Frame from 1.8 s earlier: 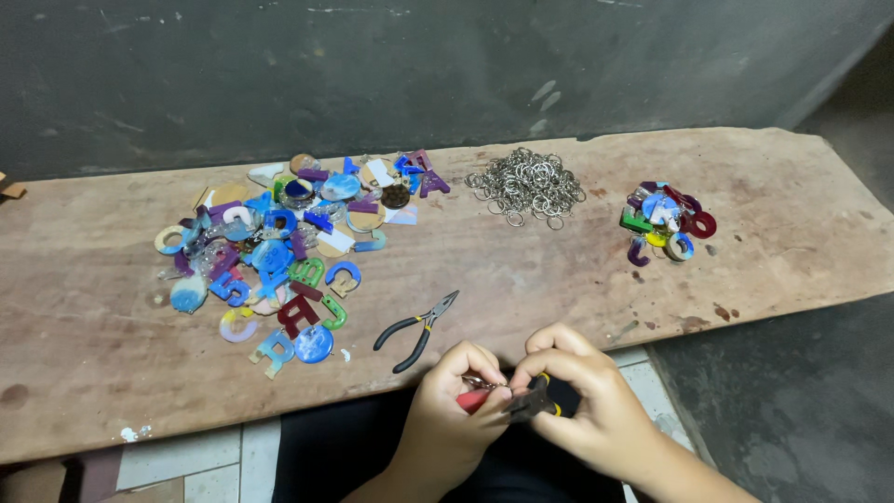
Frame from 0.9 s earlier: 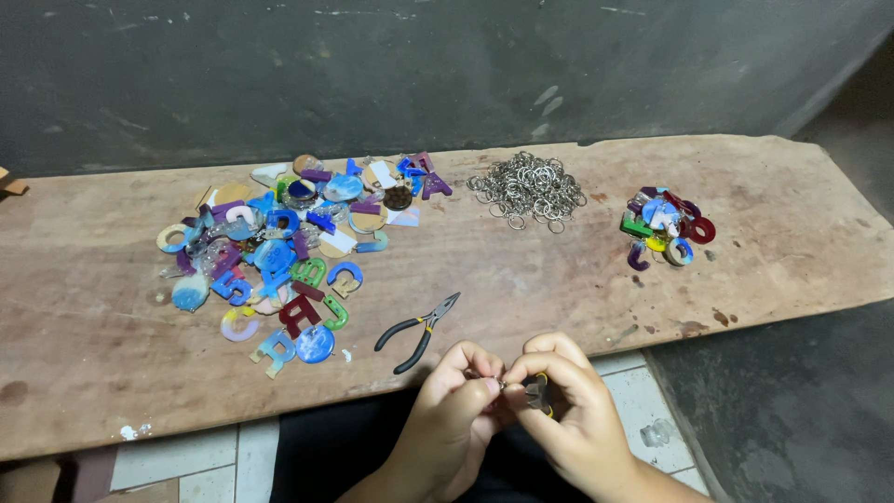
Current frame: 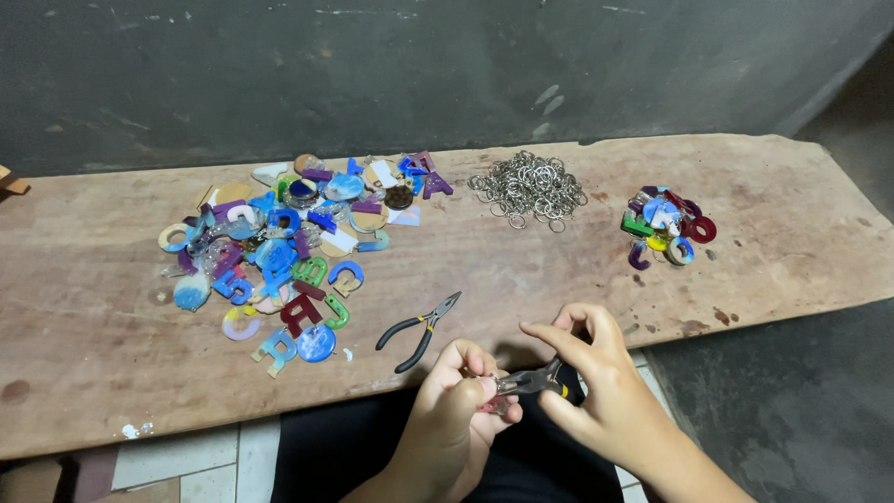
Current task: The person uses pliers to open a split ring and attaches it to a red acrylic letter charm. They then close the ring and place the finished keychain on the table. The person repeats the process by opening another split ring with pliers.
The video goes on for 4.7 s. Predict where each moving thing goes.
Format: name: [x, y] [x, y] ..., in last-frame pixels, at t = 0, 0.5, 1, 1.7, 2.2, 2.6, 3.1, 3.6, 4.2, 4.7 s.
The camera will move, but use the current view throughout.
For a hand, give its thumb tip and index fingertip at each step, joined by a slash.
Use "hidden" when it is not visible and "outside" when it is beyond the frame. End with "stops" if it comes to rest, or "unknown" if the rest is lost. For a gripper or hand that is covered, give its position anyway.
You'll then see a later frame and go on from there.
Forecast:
needle-nose pliers with black and yellow handles: [550, 377] [554, 370] [549, 372] [552, 377] [554, 377] [550, 379] [544, 388] [541, 351] [526, 310] [643, 226]
red acrylic letter keychain: [493, 404] [489, 404] [487, 404] [487, 405] [482, 399] [486, 400] [487, 400] [464, 363] [507, 319] [637, 228]
left hand: [492, 383]/[480, 373] [493, 382]/[481, 374] [490, 381]/[476, 375] [493, 382]/[476, 377] [482, 369]/[467, 368] [487, 371]/[473, 371] [488, 371]/[479, 373] [458, 341]/[450, 340] [466, 310]/[456, 297] [418, 323]/[414, 317]
right hand: [548, 389]/[525, 327] [537, 376]/[529, 314] [534, 379]/[525, 322] [532, 383]/[528, 343] [545, 387]/[523, 361] [534, 391]/[519, 365] [518, 395]/[525, 388] [517, 366]/[507, 350] [492, 321]/[506, 318] [619, 225]/[650, 236]

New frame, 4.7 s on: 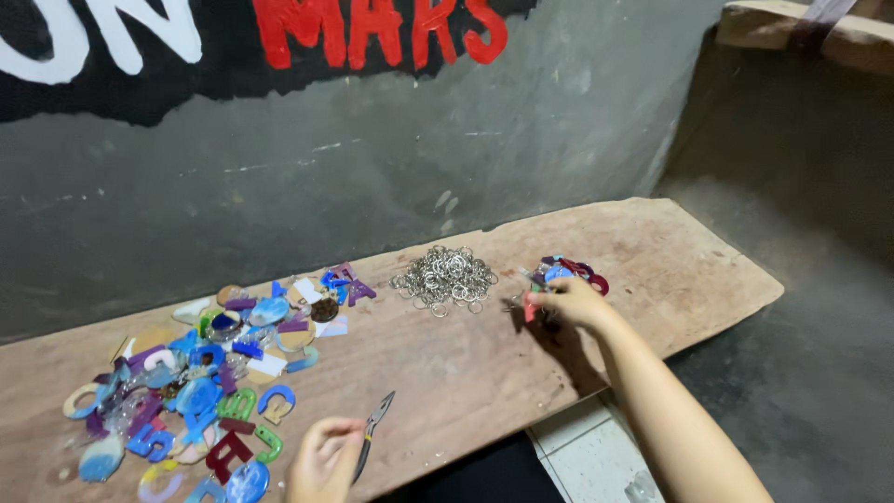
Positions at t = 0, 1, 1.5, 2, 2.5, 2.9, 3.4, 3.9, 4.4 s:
needle-nose pliers with black and yellow handles: [545, 296] [598, 258] [455, 310] [429, 305] [405, 296] [398, 337] [421, 357] [412, 379] [420, 367]
red acrylic letter keychain: [529, 303] [525, 257] stops
metal split ring with short chain: hidden hidden hidden hidden [388, 311] [382, 361] [355, 371] [336, 384] [345, 382]
left hand: [357, 433]/[352, 428] [293, 459]/[292, 461] [295, 469]/[295, 464] [299, 474]/[300, 476] [301, 447]/[302, 446] [381, 367]/[376, 347] [358, 376]/[356, 369] [342, 389]/[340, 392] [357, 398]/[347, 376]
right hand: [526, 298]/[553, 304] [586, 252]/[581, 261] [453, 318]/[448, 302] [425, 312]/[422, 295] [400, 307]/[411, 319] [381, 350]/[386, 360] [403, 381]/[399, 367] [403, 394]/[407, 361] [411, 381]/[415, 362]

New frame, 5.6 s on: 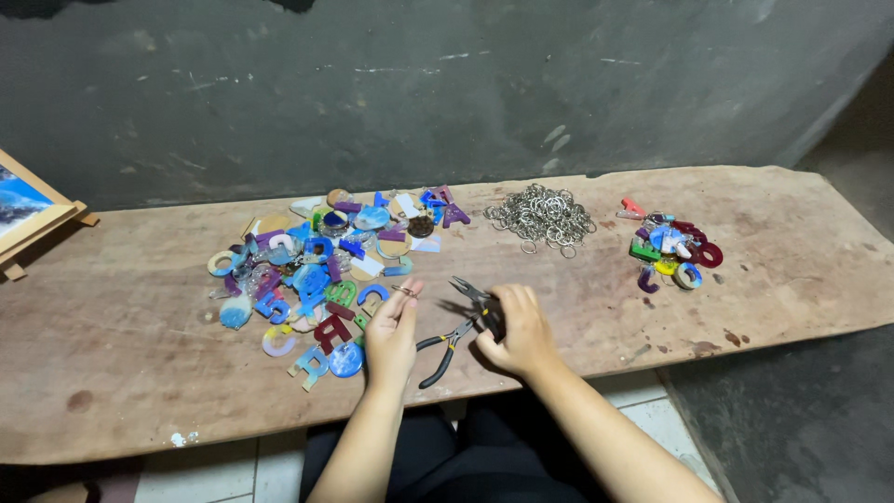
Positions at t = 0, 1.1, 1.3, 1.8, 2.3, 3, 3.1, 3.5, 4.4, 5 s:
needle-nose pliers with black and yellow handles: [487, 307] [505, 317] [505, 320] [505, 327] [522, 327] [518, 351] [517, 352] [529, 362] [547, 433] [556, 427]
metal split ring with short chain: [405, 291] [431, 296] [457, 309] [472, 323] [480, 342] [488, 360] [487, 360] [470, 363] [490, 413] [493, 415]
left hand: [414, 303]/[410, 278] [428, 309]/[442, 280] [453, 327]/[474, 295] [470, 347]/[484, 311] [496, 371]/[490, 319] [497, 367]/[488, 343] [493, 366]/[483, 345] [463, 361]/[444, 360] [486, 416]/[451, 442] [495, 418]/[461, 427]
right hand: [487, 334]/[487, 292] [488, 329]/[491, 316] [488, 338]/[492, 327] [487, 344]/[493, 336] [502, 343]/[508, 334] [508, 367]/[501, 351] [504, 367]/[502, 353] [512, 378]/[511, 358] [528, 447]/[536, 429] [543, 433]/[547, 412]

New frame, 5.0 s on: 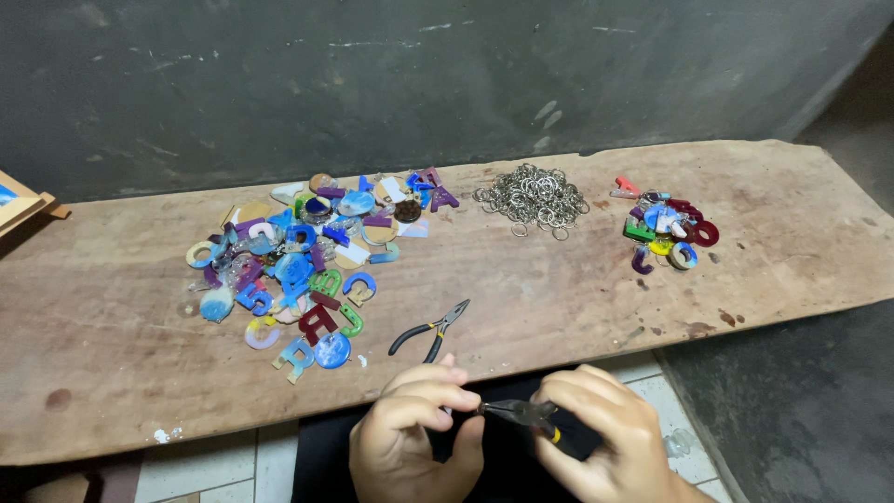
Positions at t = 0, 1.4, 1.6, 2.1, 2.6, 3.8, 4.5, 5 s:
needle-nose pliers with black and yellow handles: [545, 419] [544, 412] [543, 407] [539, 278] [545, 279] [549, 298] stops
needle-nose pliers with black and yellow handles: [439, 327] [439, 327] [439, 327] [439, 327] [435, 307] [455, 302] stops
metal split ring with short chain: [478, 409] [479, 392] [485, 389] [489, 261] [511, 265] [503, 282] [501, 282] [491, 284]
left hand: [479, 415]/[443, 424] [484, 404]/[449, 418] [486, 395]/[447, 411] [443, 363]/[422, 351] [429, 324]/[432, 340] [449, 338]/[443, 326] [450, 342]/[441, 333] [446, 346]/[438, 340]
right hand: [531, 425]/[535, 404] [535, 411]/[541, 398] [535, 412]/[542, 395] [540, 294]/[544, 269] [548, 295]/[548, 272] [555, 314]/[560, 293] stops

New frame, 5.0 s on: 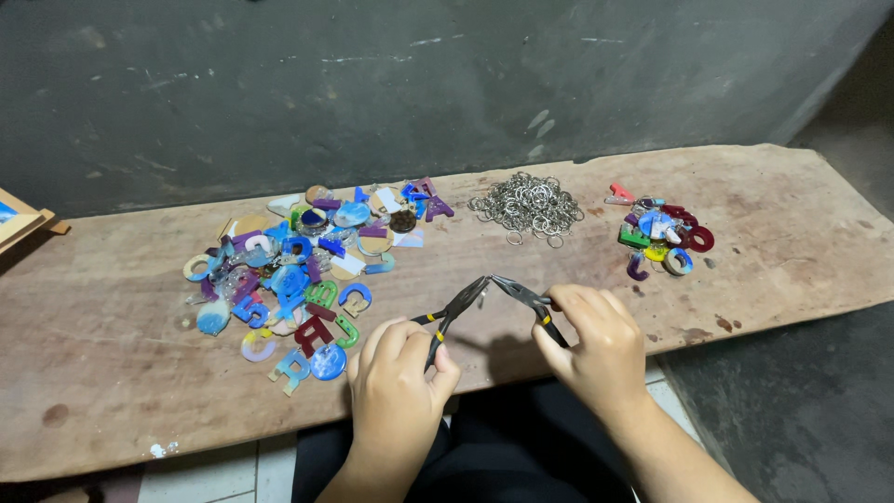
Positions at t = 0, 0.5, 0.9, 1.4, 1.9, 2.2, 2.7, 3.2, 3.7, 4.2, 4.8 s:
needle-nose pliers with black and yellow handles: [541, 305] [537, 306] [538, 308] [536, 312] [530, 316] [525, 319] [529, 322] [538, 321] [540, 321] [538, 319] [520, 298]
needle-nose pliers with black and yellow handles: [444, 317] [442, 320] [442, 322] [442, 325] [437, 328] [438, 333] [437, 334] [437, 334] [431, 331] [430, 329] [442, 301]
metal split ring with short chain: [483, 293] [484, 286] [481, 292] [477, 303] [474, 298] [475, 294] [475, 308] [474, 315] [471, 316] [475, 320] [473, 270]
left hand: [440, 356]/[431, 350] [439, 355]/[430, 352] [439, 354]/[432, 351] [468, 353]/[425, 310] [448, 339]/[432, 327] [450, 343]/[436, 333] [448, 344]/[430, 333] [447, 346]/[427, 333] [438, 344]/[413, 336] [435, 342]/[412, 336] [451, 306]/[441, 299]
right hand: [544, 318]/[551, 297] [540, 319]/[548, 300] [543, 320]/[548, 303] [540, 325]/[545, 304] [533, 330]/[539, 310] [527, 331]/[533, 316] [536, 343]/[540, 312] [547, 340]/[546, 312] [551, 339]/[547, 314] [543, 337]/[546, 315] [512, 309]/[519, 293]

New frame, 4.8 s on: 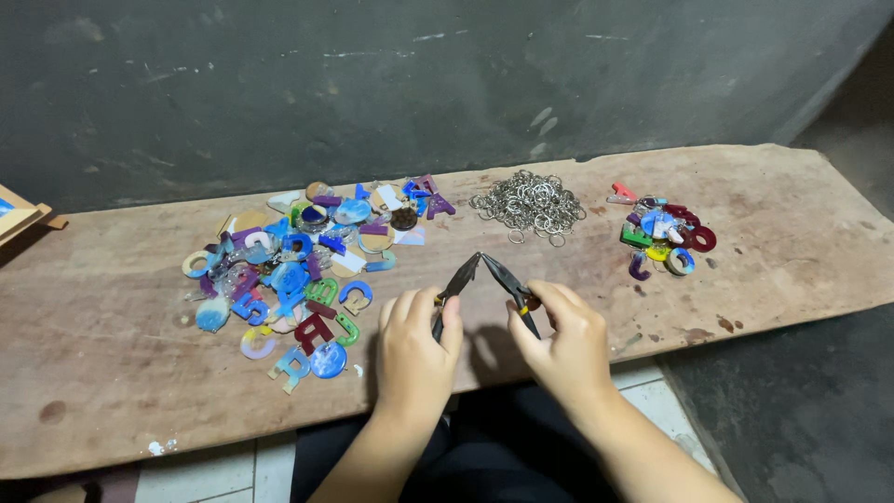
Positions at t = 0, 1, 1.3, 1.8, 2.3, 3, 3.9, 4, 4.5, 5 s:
needle-nose pliers with black and yellow handles: [522, 296] [516, 303] [511, 308] [509, 310] [519, 307] [516, 309] [512, 318] stops
needle-nose pliers with black and yellow handles: [444, 299] [451, 310] [450, 310] [444, 311] [430, 318] [438, 319] [461, 342] stops
metal split ring with short chain: [475, 268] [472, 274] [472, 273] [469, 282] [477, 282] [468, 288] [472, 297] stops
left hand: [453, 304]/[442, 297] [455, 315]/[454, 309] [456, 317]/[448, 304] [447, 318]/[438, 303] [438, 330]/[427, 312] [443, 341]/[422, 299] [465, 371]/[473, 330] [469, 372]/[478, 335] [467, 374]/[466, 326] [467, 381]/[470, 327]
right hand: [515, 308]/[521, 292] [510, 316]/[516, 299] [500, 322]/[507, 307] [497, 326]/[505, 306] [512, 320]/[521, 305] [510, 325]/[519, 303] [511, 337]/[520, 314] stops

